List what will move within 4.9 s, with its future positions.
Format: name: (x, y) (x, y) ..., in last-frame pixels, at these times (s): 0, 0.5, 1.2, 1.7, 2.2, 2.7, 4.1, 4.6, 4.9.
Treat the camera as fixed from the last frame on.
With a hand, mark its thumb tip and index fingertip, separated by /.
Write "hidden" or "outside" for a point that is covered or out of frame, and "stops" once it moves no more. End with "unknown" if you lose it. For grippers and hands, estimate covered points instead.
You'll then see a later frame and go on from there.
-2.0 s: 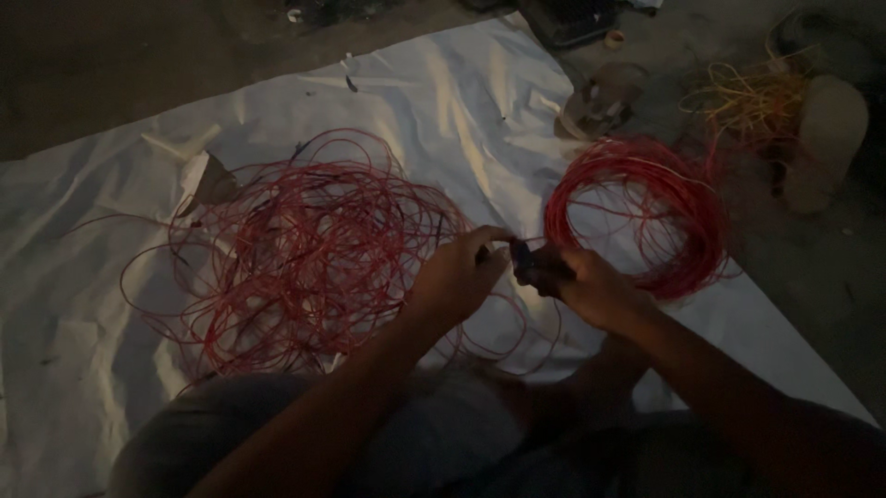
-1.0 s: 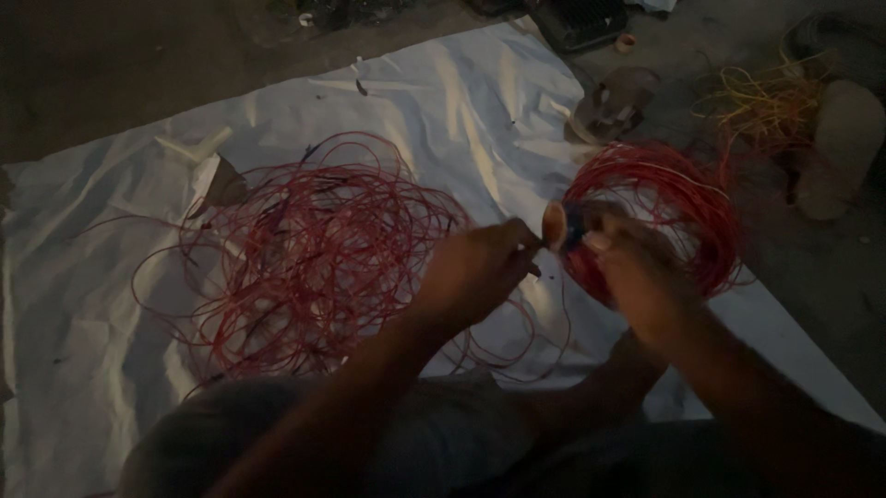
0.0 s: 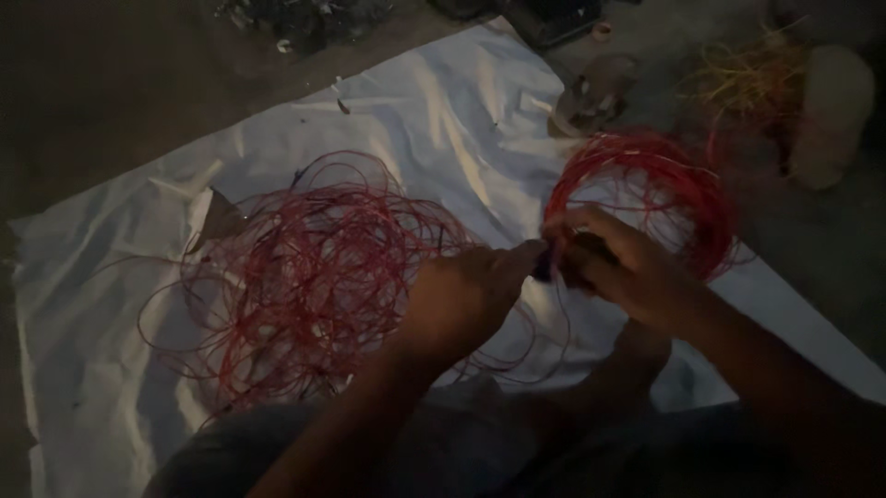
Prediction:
blue electrical tape roll: (545, 260) (563, 258) (561, 273) (567, 272) (541, 289) (541, 275) (509, 260) (533, 305) (505, 277)
red wire strand: (534, 253) (547, 265) (546, 276) (539, 263) (527, 256) (527, 265) (524, 281) (529, 280) (517, 300)
left hand: (516, 278)/(524, 247) (533, 292)/(544, 251) (517, 299)/(549, 253) (526, 282)/(531, 265) (517, 280)/(523, 270) (519, 290)/(521, 284) (503, 275)/(504, 262) (515, 301)/(514, 273) (501, 274)/(495, 259)
right hand: (572, 263)/(551, 235) (575, 256)/(564, 248) (563, 261)/(555, 260) (566, 274)/(551, 257) (571, 292)/(552, 260) (576, 276)/(556, 237) (546, 296)/(539, 291) (552, 286)/(539, 284) (544, 308)/(541, 291)

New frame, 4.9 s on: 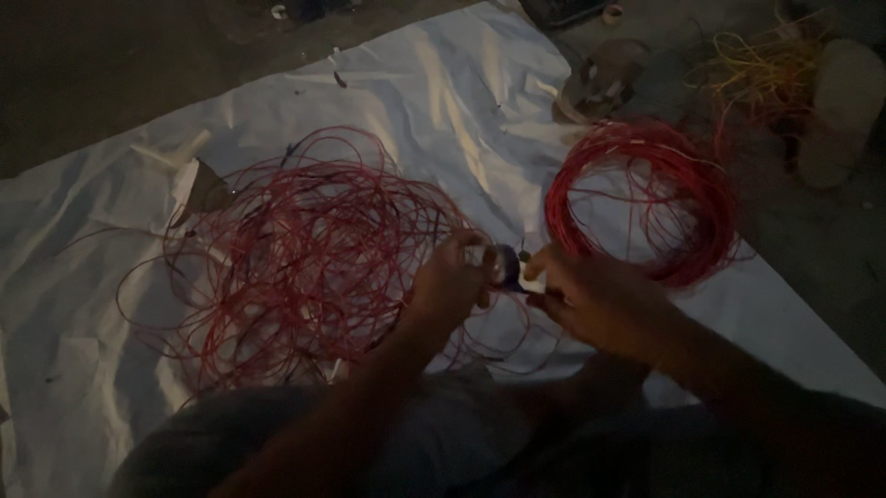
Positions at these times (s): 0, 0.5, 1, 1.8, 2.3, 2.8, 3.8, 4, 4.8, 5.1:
blue electrical tape roll: (504, 266) (498, 253) (513, 269) (507, 287) (526, 270) (515, 284) (491, 315) stops
red wire strand: (515, 289) (520, 281) (529, 279) (517, 266) (506, 257) (460, 266) (205, 131) (281, 150) (488, 197) (543, 270)
left hand: (499, 261)/(494, 246) (494, 264)/(489, 246) (510, 280)/(511, 254) (500, 265)/(496, 260) (500, 264)/(496, 262) (473, 268)/(474, 279) (175, 156)/(188, 152) (240, 154)/(238, 165) (430, 216)/(424, 176) (516, 294)/(532, 278)
right hand: (543, 299)/(539, 281) (541, 298)/(536, 283) (544, 283)/(536, 281) (542, 276)/(559, 270) (514, 282)/(508, 255) (520, 309)/(522, 307) (607, 210)/(599, 209) (614, 216)/(607, 206) (597, 210)/(584, 201) (609, 196)/(596, 202)

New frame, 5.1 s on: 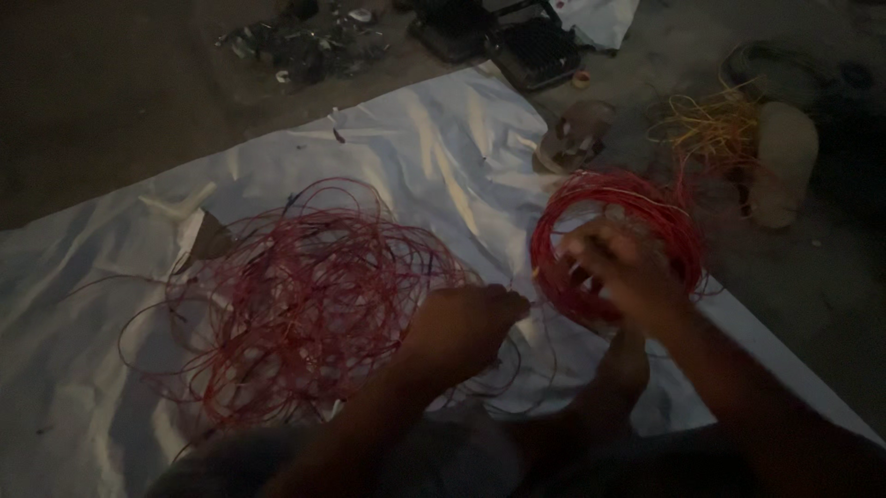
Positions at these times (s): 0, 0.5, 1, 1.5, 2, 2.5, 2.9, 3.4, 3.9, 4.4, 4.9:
blue electrical tape roll: (485, 347) (485, 347) (485, 347) (485, 347) (485, 347) (494, 334) (471, 345) (469, 345) (481, 289) (498, 285) (502, 244)
red wire strand: (530, 303) (503, 274) (530, 297) (502, 297) (507, 290) (468, 279) (478, 269) (484, 271) (475, 268) (474, 269) (479, 253)
left hand: (508, 326)/(521, 311) (473, 291)/(490, 279) (515, 310)/(516, 292) (485, 332)/(485, 296) (491, 309)/(489, 298) (469, 286)/(466, 281) (470, 280)/(464, 280) (468, 286)/(478, 285) (468, 281)/(458, 238) (477, 278)/(470, 266) (472, 262)/(461, 254)
right hand: (584, 236)/(574, 242) (551, 271)/(543, 233) (540, 305)/(542, 290) (512, 318)/(507, 291) (522, 301)/(518, 286) (499, 347)/(490, 328) (500, 351)/(483, 327) (495, 363)/(475, 344) (498, 276)/(481, 291) (488, 275)/(487, 266) (534, 236)/(514, 257)

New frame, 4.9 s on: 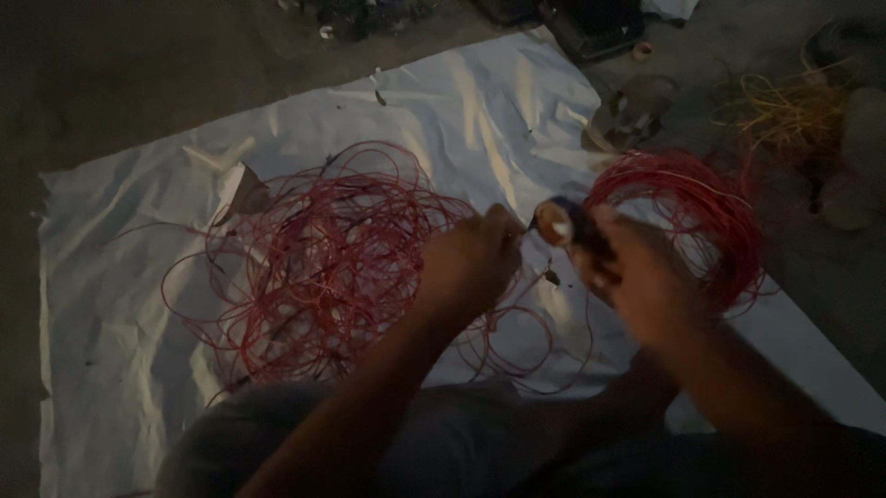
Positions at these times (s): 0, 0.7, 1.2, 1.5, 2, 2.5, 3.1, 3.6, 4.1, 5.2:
blue electrical tape roll: (558, 223) (546, 286) (566, 258) (541, 260) (557, 289) (585, 238) (586, 263) (572, 263) (574, 270) (595, 240)
red wire strand: (526, 231) (536, 255) (555, 253) (543, 255) (542, 258) (566, 261) (548, 260) (543, 240) (567, 243) (551, 269)
left hand: (518, 240)/(507, 230) (535, 262)/(526, 255) (551, 280)/(544, 266) (520, 260)/(514, 252) (530, 266)/(526, 263) (557, 275)/(559, 255) (537, 268)/(534, 269) (536, 254)/(535, 246) (544, 266)/(562, 241) (527, 285)/(537, 269)
right hand: (591, 218)/(563, 239) (564, 284)/(549, 227) (586, 222)/(579, 246) (572, 265)/(557, 253) (568, 287)/(550, 255) (603, 245)/(584, 230) (572, 264)/(564, 244) (585, 269)/(565, 241) (592, 248)/(578, 233) (568, 246)/(560, 242)

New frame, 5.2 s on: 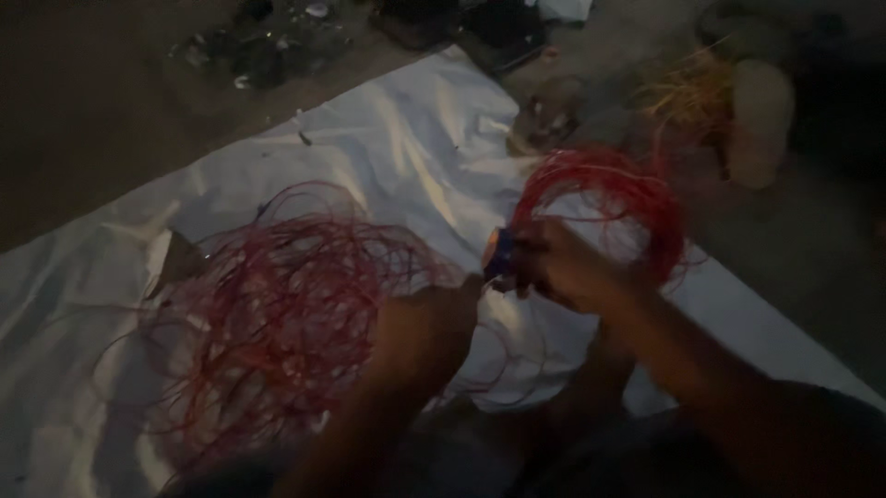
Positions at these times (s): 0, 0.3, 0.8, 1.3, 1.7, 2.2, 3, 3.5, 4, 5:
blue electrical tape roll: (500, 257) (476, 285) (496, 304) (514, 341) (517, 328) (497, 311) (508, 326) (505, 318) (487, 298) (511, 355)
red wire strand: (483, 286) (462, 274) (472, 293) (503, 318) (515, 311) (493, 288) (503, 300) (491, 300) (495, 321) (507, 320)
left hand: (462, 307)/(470, 288) (446, 313)/(445, 277) (455, 305)/(463, 293) (440, 264)/(455, 271) (496, 323)/(501, 307) (481, 300)/(484, 276) (496, 322)/(498, 292) (478, 318)/(484, 276) (481, 297)/(480, 296) (493, 346)/(493, 318)
right hand: (495, 260)/(489, 258) (499, 277)/(476, 250) (507, 290)/(493, 278) (520, 319)/(514, 311) (527, 318)/(532, 328) (519, 304)/(514, 293) (534, 307)/(515, 299) (527, 310)/(513, 294) (527, 332)/(515, 313) (527, 327)/(524, 330)

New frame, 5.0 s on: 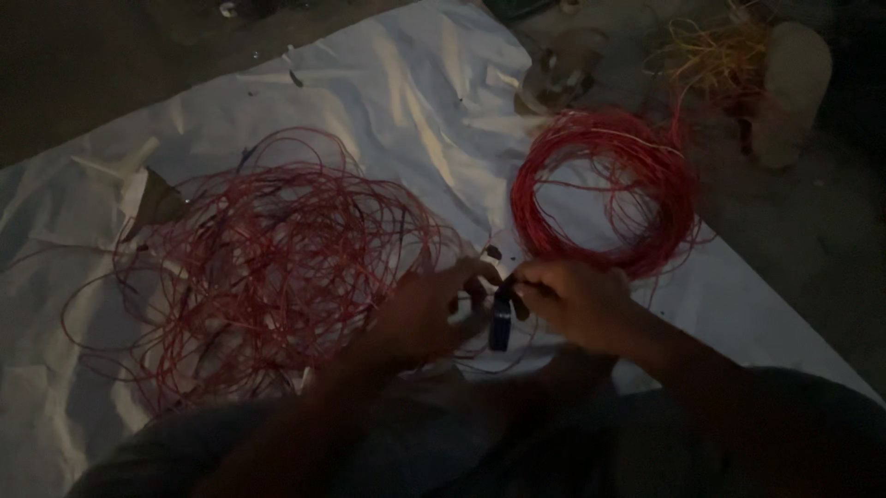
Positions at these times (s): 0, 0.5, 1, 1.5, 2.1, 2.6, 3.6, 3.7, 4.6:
blue electrical tape roll: (500, 324) (488, 304) (465, 266) (463, 262) (483, 302) (493, 280) (487, 344) (487, 352) (452, 332)
red wire strand: (498, 288) (485, 283) (469, 292) (486, 285) (486, 278) (466, 267) (428, 239) (462, 263) (495, 208)
left hand: (481, 314)/(484, 285) (469, 288)/(469, 257) (465, 267)/(456, 247) (463, 276)/(463, 266) (473, 284)/(466, 280) (467, 276)/(469, 261) (417, 253)/(425, 264) (445, 260)/(451, 267) (128, 143)/(120, 137)
right hand: (518, 296)/(515, 299) (516, 305)/(507, 292) (498, 311)/(498, 290) (503, 299)/(502, 287) (504, 280)/(505, 255) (483, 292)/(481, 281) (505, 370)/(501, 357) (500, 365)/(491, 345) (543, 238)/(536, 228)

